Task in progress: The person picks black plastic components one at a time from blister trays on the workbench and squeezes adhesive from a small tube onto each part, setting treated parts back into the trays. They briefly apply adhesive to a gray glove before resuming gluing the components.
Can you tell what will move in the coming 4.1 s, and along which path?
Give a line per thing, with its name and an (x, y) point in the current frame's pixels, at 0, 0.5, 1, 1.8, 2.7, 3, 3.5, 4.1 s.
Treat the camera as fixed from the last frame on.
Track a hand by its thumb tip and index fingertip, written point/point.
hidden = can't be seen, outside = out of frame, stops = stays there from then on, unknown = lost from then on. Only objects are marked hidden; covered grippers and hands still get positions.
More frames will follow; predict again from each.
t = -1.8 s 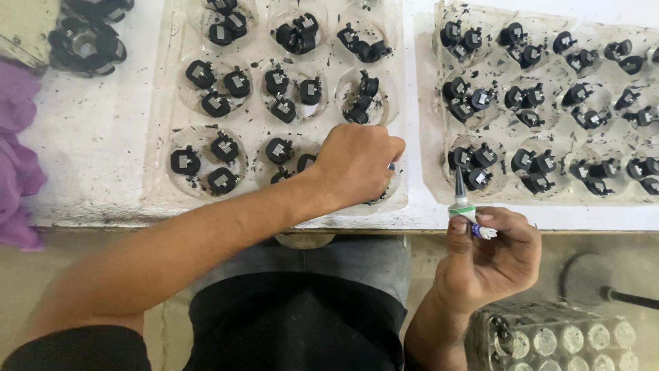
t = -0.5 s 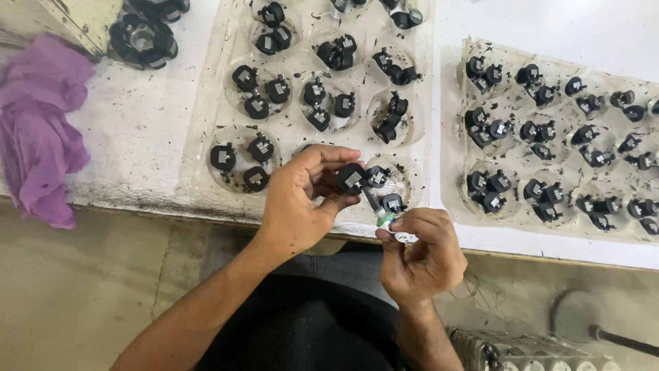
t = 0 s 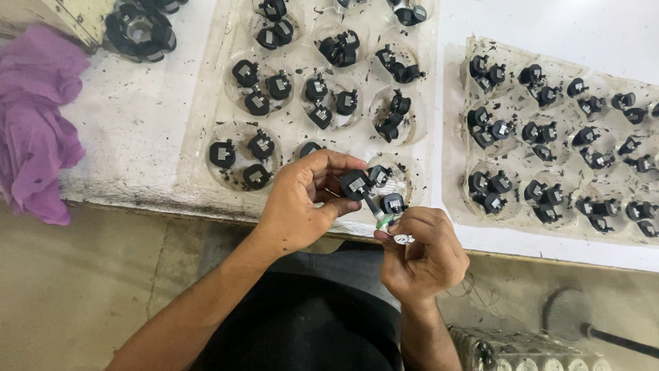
small adhesive tube with nozzle: (384, 222) (383, 226) (397, 218) (383, 226) (495, 247) (488, 244) (490, 236) (474, 224)
black plastic component: (354, 184) (353, 182) (358, 192) (355, 201) (415, 180) (407, 181) (402, 181) (402, 181)
left hand: (358, 207)/(364, 168) (356, 205)/(361, 167) (354, 205)/(362, 180) (346, 203)/(364, 191) (410, 198)/(394, 175) (405, 195)/(387, 170) (403, 124)/(378, 110) (401, 121)/(398, 104)
right hand: (386, 223)/(400, 226) (382, 226)/(396, 230) (391, 221)/(414, 224) (383, 226)/(399, 228) (497, 249)/(517, 263) (489, 247)/(510, 259) (481, 235)/(503, 248) (461, 223)/(493, 214)

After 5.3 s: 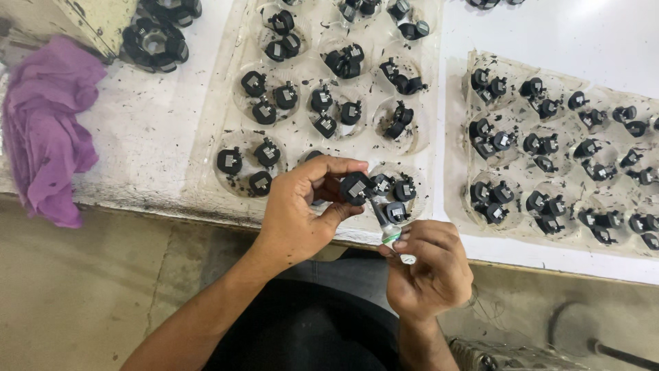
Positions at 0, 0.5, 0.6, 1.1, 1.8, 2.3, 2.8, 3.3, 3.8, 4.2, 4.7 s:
small adhesive tube with nozzle: (391, 237) (388, 235) (386, 235) (387, 236) (403, 226) (394, 235) (390, 237) (456, 242) (458, 242) (463, 236) (457, 230)
black plastic component: (355, 189) (354, 194) (355, 194) (357, 191) (366, 206) (365, 214) (359, 215) (372, 154) (414, 136) (412, 142) (412, 142)
left hand: (361, 209)/(366, 169) (359, 215)/(366, 176) (359, 215)/(367, 177) (360, 212)/(368, 175) (362, 217)/(370, 191) (358, 220)/(371, 200) (352, 215)/(370, 204) (375, 176)/(374, 142) (403, 144)/(413, 126) (401, 140)/(392, 119) (403, 138)/(383, 118)
right hand: (382, 238)/(406, 241) (384, 233)/(402, 237) (384, 233)/(401, 238) (381, 235)/(398, 239) (390, 234)/(421, 234) (390, 232)/(412, 238) (385, 236)/(406, 241) (451, 242)/(471, 253) (454, 242)/(474, 254) (462, 236)/(479, 245) (442, 230)/(469, 222)

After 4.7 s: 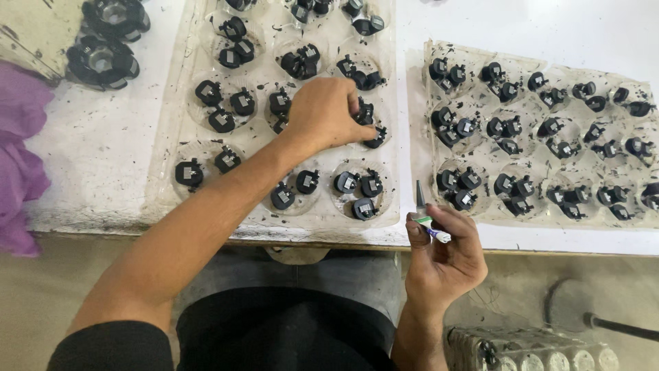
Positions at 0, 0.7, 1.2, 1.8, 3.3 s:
small adhesive tube with nozzle: (423, 220) (361, 228) (352, 226) (347, 232) (354, 241)
black plastic component: hidden (318, 179) (319, 188) (318, 189) (329, 218)
left hand: (367, 133)/(345, 115) (329, 197)/(325, 155) (302, 204)/(329, 165) (305, 206)/(328, 170) (320, 218)/(342, 209)
right hand: (410, 221)/(435, 210) (351, 229)/(368, 219) (351, 229)/(360, 218) (343, 230)/(355, 224) (347, 238)/(360, 232)

